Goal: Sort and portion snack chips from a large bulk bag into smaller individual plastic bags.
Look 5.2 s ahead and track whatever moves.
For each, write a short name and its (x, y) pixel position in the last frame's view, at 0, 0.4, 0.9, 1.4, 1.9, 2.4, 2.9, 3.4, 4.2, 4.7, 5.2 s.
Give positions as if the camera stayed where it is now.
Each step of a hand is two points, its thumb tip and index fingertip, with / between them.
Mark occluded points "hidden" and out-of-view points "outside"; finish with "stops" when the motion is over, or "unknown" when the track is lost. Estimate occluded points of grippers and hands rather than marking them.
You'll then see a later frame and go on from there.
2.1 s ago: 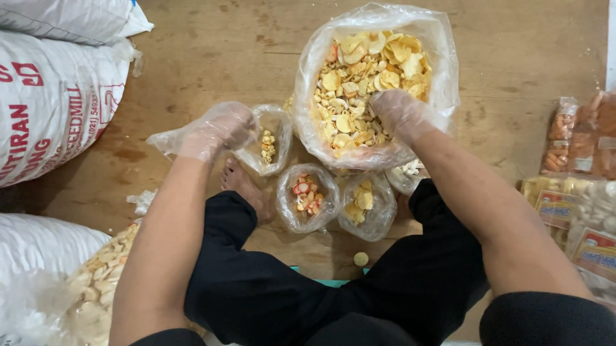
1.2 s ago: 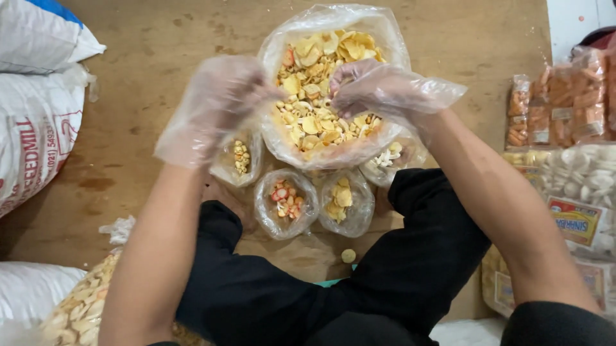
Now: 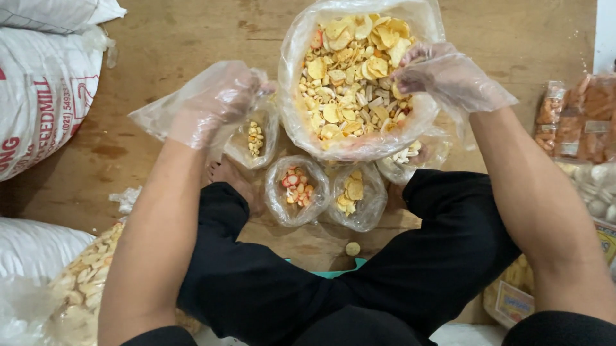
left hand: (266, 88)/(247, 109) (258, 138)/(233, 136) (320, 97)/(283, 110) (349, 78)/(343, 93) (350, 72)/(329, 81) (292, 98)/(286, 108) (263, 133)/(246, 135) (247, 130)/(240, 132) (242, 124)/(242, 126) (283, 108)/(262, 116) (351, 92)/(337, 88)
right hand: (394, 74)/(401, 71) (384, 84)/(386, 76) (356, 81)/(359, 82) (361, 75)/(365, 77) (383, 70)/(379, 82) (383, 74)/(383, 83) (379, 74)/(379, 90) (382, 78)/(378, 89) (379, 87)/(376, 90) (372, 92)/(371, 88) (356, 80)/(353, 82)

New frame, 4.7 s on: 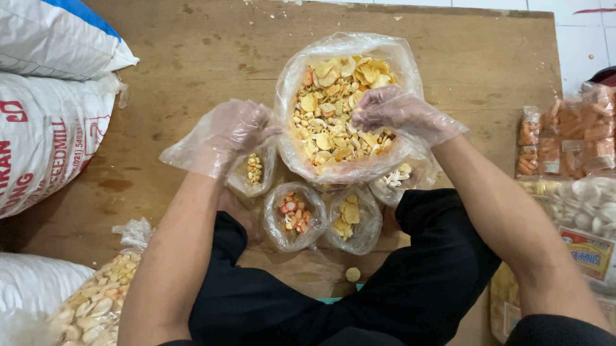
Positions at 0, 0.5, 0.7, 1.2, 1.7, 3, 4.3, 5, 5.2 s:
left hand: (278, 135)/(259, 142) (337, 119)/(325, 115) (342, 114)/(332, 110) (315, 121)/(286, 128) (270, 149)/(253, 152) (274, 129)/(258, 140) (245, 137)/(236, 144) (265, 126)/(252, 137) (272, 123)/(270, 139)
right hand: (356, 118)/(355, 114) (340, 107)/(337, 109) (342, 104)/(342, 102) (361, 105)/(359, 110) (341, 139)/(327, 131) (351, 125)/(355, 133) (348, 133)/(356, 131) (358, 144)/(367, 150) (355, 143)/(361, 148)

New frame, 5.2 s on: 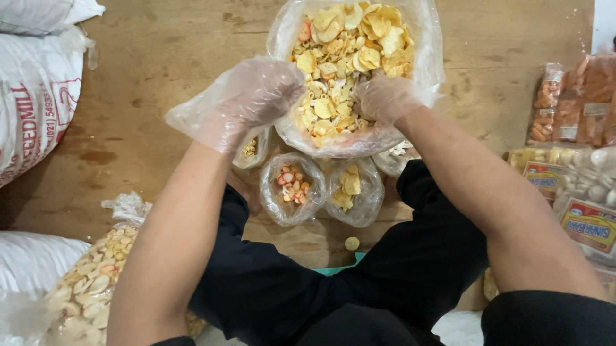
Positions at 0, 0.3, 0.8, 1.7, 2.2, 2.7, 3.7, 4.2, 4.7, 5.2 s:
round white cracker: hidden hidden hidden (341, 91) (389, 90) (443, 101) (403, 149) stops
left hand: (279, 82)/(278, 102) (313, 83)/(315, 101) (321, 94)/(311, 104) (347, 81)/(334, 90) (401, 75)/(389, 94) (329, 90)/(313, 100) (323, 107)/(321, 113) (394, 124)/(367, 133) (332, 91)/(316, 100) (322, 111)/(321, 115)
right hand: (370, 104)/(376, 110) (359, 98)/(372, 112) (504, 102)/(469, 121) (418, 96)/(431, 105) (388, 98)/(419, 123) (453, 110)/(480, 124) (440, 88)/(452, 97) (392, 124)/(395, 119) (393, 143)/(386, 132) (355, 125)/(350, 120)

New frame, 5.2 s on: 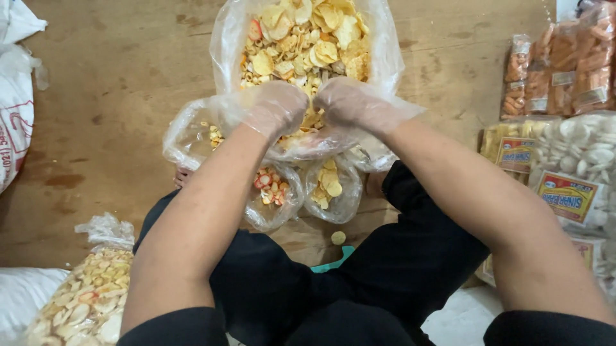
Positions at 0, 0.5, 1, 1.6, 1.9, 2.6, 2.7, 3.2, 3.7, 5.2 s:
round yellow chip: hidden hidden hidden (331, 95) (350, 161) hidden hidden hidden hidden hidden
round yellow chip: hidden hidden hidden hidden hidden hidden hidden (340, 139) (335, 193) hidden
left hand: (291, 111)/(291, 114) (284, 111)/(283, 117) (297, 100)/(277, 103) (334, 100)/(304, 109) (295, 112)/(285, 113) (278, 91)/(276, 105) (274, 89)/(276, 101) (299, 94)/(293, 113) (291, 98)/(290, 110) (272, 90)/(287, 102)
right hand: (326, 121)/(321, 116) (327, 107)/(327, 112) (351, 141)/(356, 142) (337, 101)/(343, 98) (361, 140)/(358, 139) (331, 113)/(302, 118) (320, 109)/(305, 118) (342, 131)/(348, 131) (350, 110)/(347, 108) (341, 103)/(346, 102)

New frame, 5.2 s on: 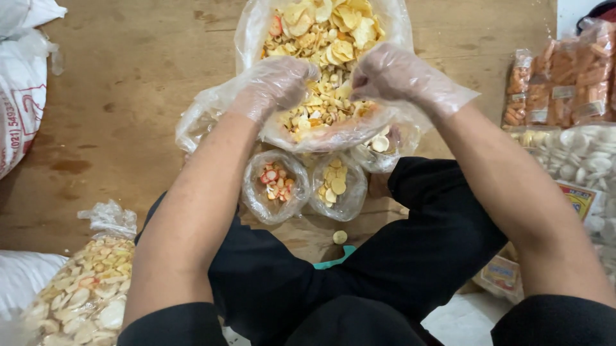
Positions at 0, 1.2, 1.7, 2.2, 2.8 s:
left hand: (287, 84)/(301, 97) (292, 102)/(294, 102) (297, 100)/(296, 104) (292, 96)/(294, 100) (332, 85)/(329, 86)
right hand: (353, 99)/(358, 99) (375, 138)/(369, 135) (362, 126)/(354, 123) (356, 126)/(351, 123) (338, 93)/(346, 101)

